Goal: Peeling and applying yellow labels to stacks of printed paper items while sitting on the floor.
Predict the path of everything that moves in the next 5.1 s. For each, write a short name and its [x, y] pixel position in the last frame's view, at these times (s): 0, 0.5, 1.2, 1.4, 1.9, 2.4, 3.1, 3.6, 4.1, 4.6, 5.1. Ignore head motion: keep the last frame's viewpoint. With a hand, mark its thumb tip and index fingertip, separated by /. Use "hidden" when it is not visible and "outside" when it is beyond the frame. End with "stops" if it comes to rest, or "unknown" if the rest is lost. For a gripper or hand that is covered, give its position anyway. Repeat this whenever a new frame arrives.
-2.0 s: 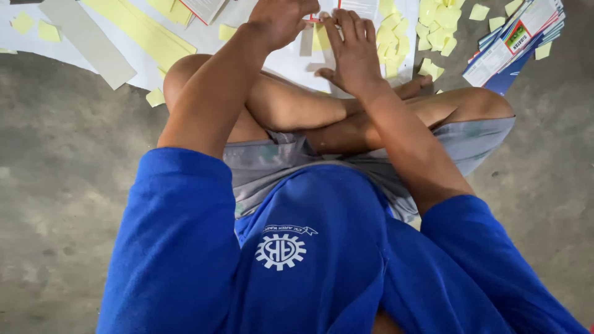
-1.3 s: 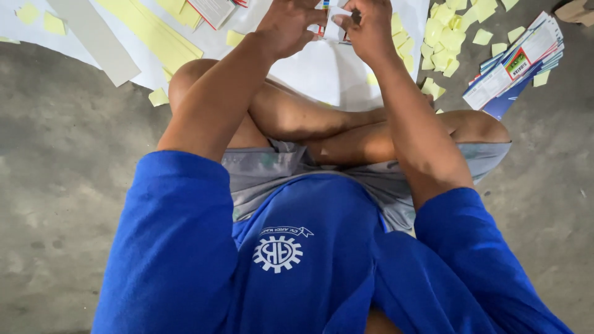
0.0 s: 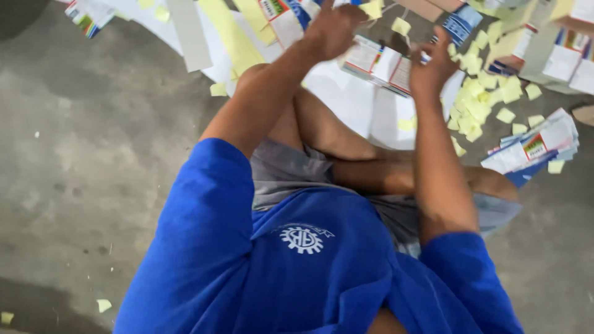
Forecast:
yellow-backed adhesive strip: hidden [226, 1] outside outside [395, 48] [404, 55] [398, 60] [395, 57] [397, 58] [404, 64] [406, 65]
left hand: [355, 44]/[366, 19] [245, 36]/[226, 31] [213, 3]/outside [309, 5]/[300, 1] [363, 80]/[360, 84] [380, 82]/[380, 85] [380, 81]/[384, 83] [386, 79]/[385, 80] stops
right hand: [415, 49]/[435, 31] [408, 80]/[418, 71] [385, 91]/[394, 81] [380, 89]/[384, 80] [377, 83]/[376, 83] [396, 77]/[411, 69] [397, 79]/[410, 66] [398, 79]/[413, 67] [401, 77]/[415, 74] [403, 77]/[415, 71] [404, 73]/[405, 75]

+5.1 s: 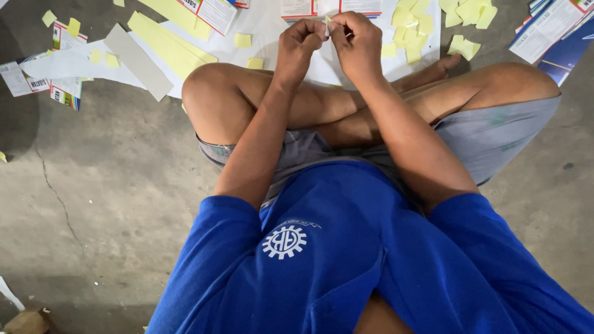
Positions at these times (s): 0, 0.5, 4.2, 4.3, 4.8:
yellow-backed adhesive strip: [328, 14] [320, 11] [347, 1] stops
left hand: [317, 38]/[321, 36] [316, 19]/[311, 34] outside outside [344, 17]/outside
right hand: [332, 24]/[334, 25] [339, 25]/[333, 24] outside outside outside

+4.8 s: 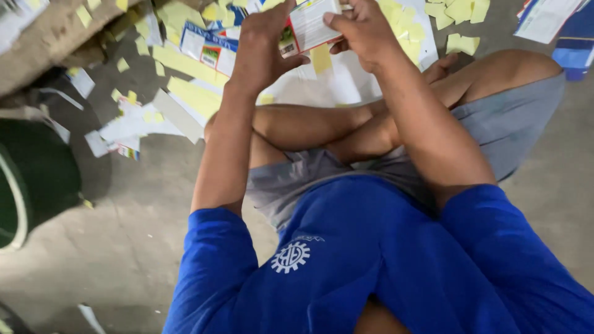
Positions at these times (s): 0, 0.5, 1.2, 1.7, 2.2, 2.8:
stack of printed paper labels: [311, 26] [340, 2] outside [315, 1] [312, 4] [318, 8]
left hand: [301, 57]/[286, 2] [307, 38]/[293, 11] [306, 43]/[299, 11] [256, 10]/[264, 13] [278, 21]/[268, 20] [280, 30]/[274, 20]

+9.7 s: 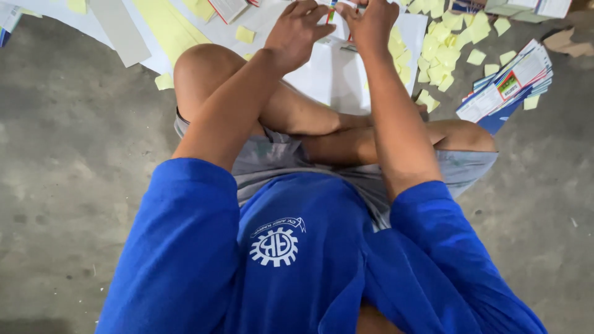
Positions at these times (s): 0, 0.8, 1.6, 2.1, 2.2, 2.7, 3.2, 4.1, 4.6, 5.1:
yellow-backed adhesive strip: hidden [154, 10] outside outside outside outside outside outside [329, 8] [330, 19]
left hand: [310, 36]/[332, 27] [168, 31]/[145, 36] [151, 40]/[147, 42] [141, 20]/[134, 21] [135, 10]/[130, 10] [295, 0]/[292, 5] [329, 29]/[327, 33] [325, 38]/[327, 42] stops

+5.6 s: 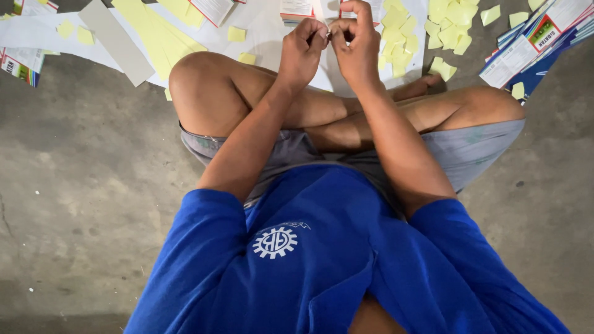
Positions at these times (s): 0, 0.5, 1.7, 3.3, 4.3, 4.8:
yellow-backed adhesive strip: [319, 11] [319, 12] [331, 17] outside stops
left hand: [322, 31]/[322, 35] [322, 30]/[322, 36] [322, 34]/[321, 33] [263, 5]/[271, 17] [256, 1]/[264, 5] outside
right hand: [335, 28]/[344, 8] [330, 28]/[344, 7] [334, 25]/[336, 25] outside outside outside

